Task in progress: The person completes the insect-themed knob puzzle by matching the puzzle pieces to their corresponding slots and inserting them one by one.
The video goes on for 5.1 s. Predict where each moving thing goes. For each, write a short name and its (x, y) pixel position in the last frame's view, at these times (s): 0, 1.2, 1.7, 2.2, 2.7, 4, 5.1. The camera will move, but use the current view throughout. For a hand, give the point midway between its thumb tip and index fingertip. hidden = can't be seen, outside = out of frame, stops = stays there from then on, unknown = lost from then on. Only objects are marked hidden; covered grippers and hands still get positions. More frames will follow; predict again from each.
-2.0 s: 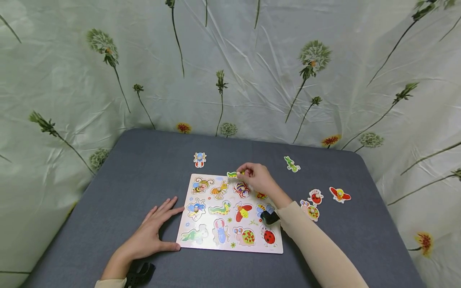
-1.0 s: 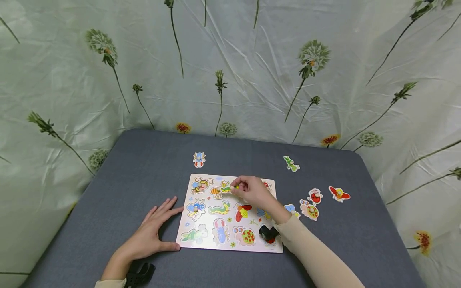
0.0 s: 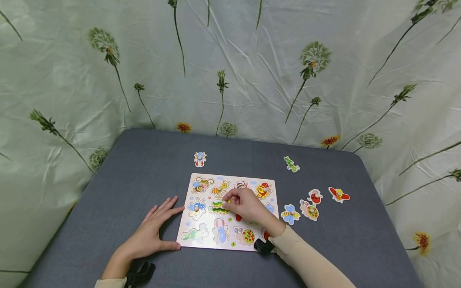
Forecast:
right hand: (221, 206) (217, 212) (217, 212) (227, 207) (251, 197) (330, 190) (335, 193)

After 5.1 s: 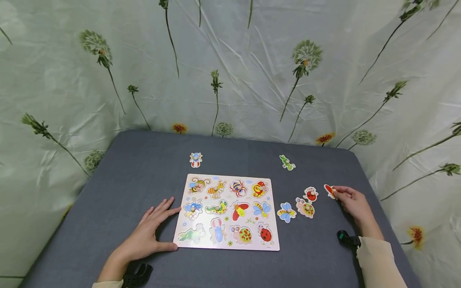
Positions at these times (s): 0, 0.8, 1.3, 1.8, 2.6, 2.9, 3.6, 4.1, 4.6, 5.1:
red-winged firefly puzzle piece: (333, 192) (332, 189) (332, 189) (330, 191) (328, 192) (323, 190) (301, 191) (289, 194) (273, 200) (257, 207)
right hand: (330, 190) (332, 189) (331, 190) (331, 191) (329, 191) (323, 190) (302, 191) (288, 194) (271, 200) (255, 208)

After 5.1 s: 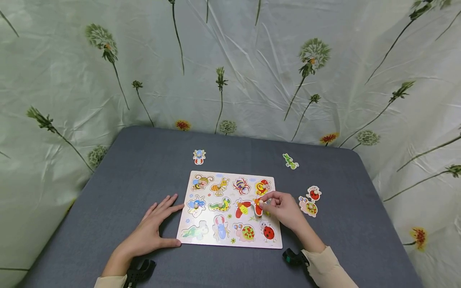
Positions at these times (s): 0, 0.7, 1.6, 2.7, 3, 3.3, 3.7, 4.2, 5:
red-winged firefly puzzle piece: (260, 206) (245, 209) stops
right hand: (259, 206) (244, 209) (240, 209) (243, 207) (255, 199) (268, 195) (280, 198) (287, 202) (290, 209)

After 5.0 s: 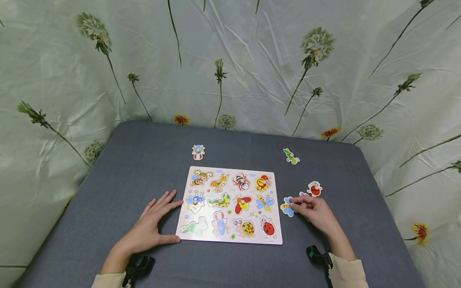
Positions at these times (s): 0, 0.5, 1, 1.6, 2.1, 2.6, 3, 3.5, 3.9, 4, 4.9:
blue-winged dragonfly puzzle piece: (290, 206) (289, 205) (288, 204) (289, 205) (289, 204) (288, 201) (280, 201) (270, 204) (266, 203) stops
right hand: (290, 205) (290, 206) (290, 206) (289, 208) (290, 208) (289, 204) (282, 205) (271, 206) (266, 207) stops

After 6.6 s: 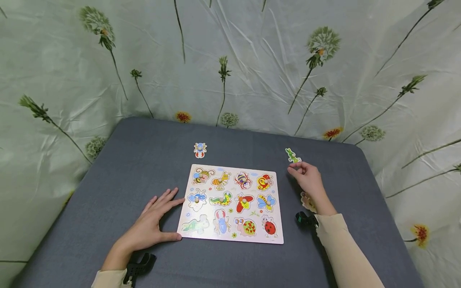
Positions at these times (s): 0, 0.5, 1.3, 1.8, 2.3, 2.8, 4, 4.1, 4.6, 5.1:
green grasshopper puzzle piece: (292, 156) (292, 156) (291, 155) (291, 154) (291, 155) (291, 155) (289, 154) (289, 154) (286, 154) (281, 157)
right hand: (289, 168) (294, 158) (292, 156) (292, 156) (292, 157) (293, 157) (291, 154) (291, 154) (289, 154) (283, 156)

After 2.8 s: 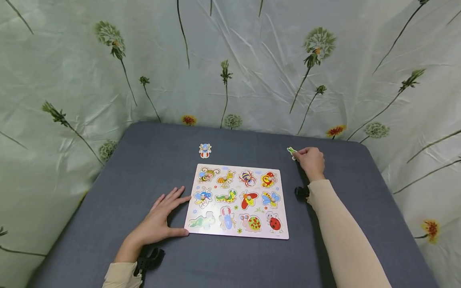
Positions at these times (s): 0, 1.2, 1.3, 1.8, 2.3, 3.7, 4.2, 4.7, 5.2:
green grasshopper puzzle piece: (294, 153) (292, 152) (292, 152) (288, 152) (283, 155) (259, 169) (245, 181) (227, 199) (211, 215)
right hand: (296, 155) (294, 153) (294, 153) (292, 152) (286, 155) (261, 171) (247, 184) (228, 202) (213, 217)

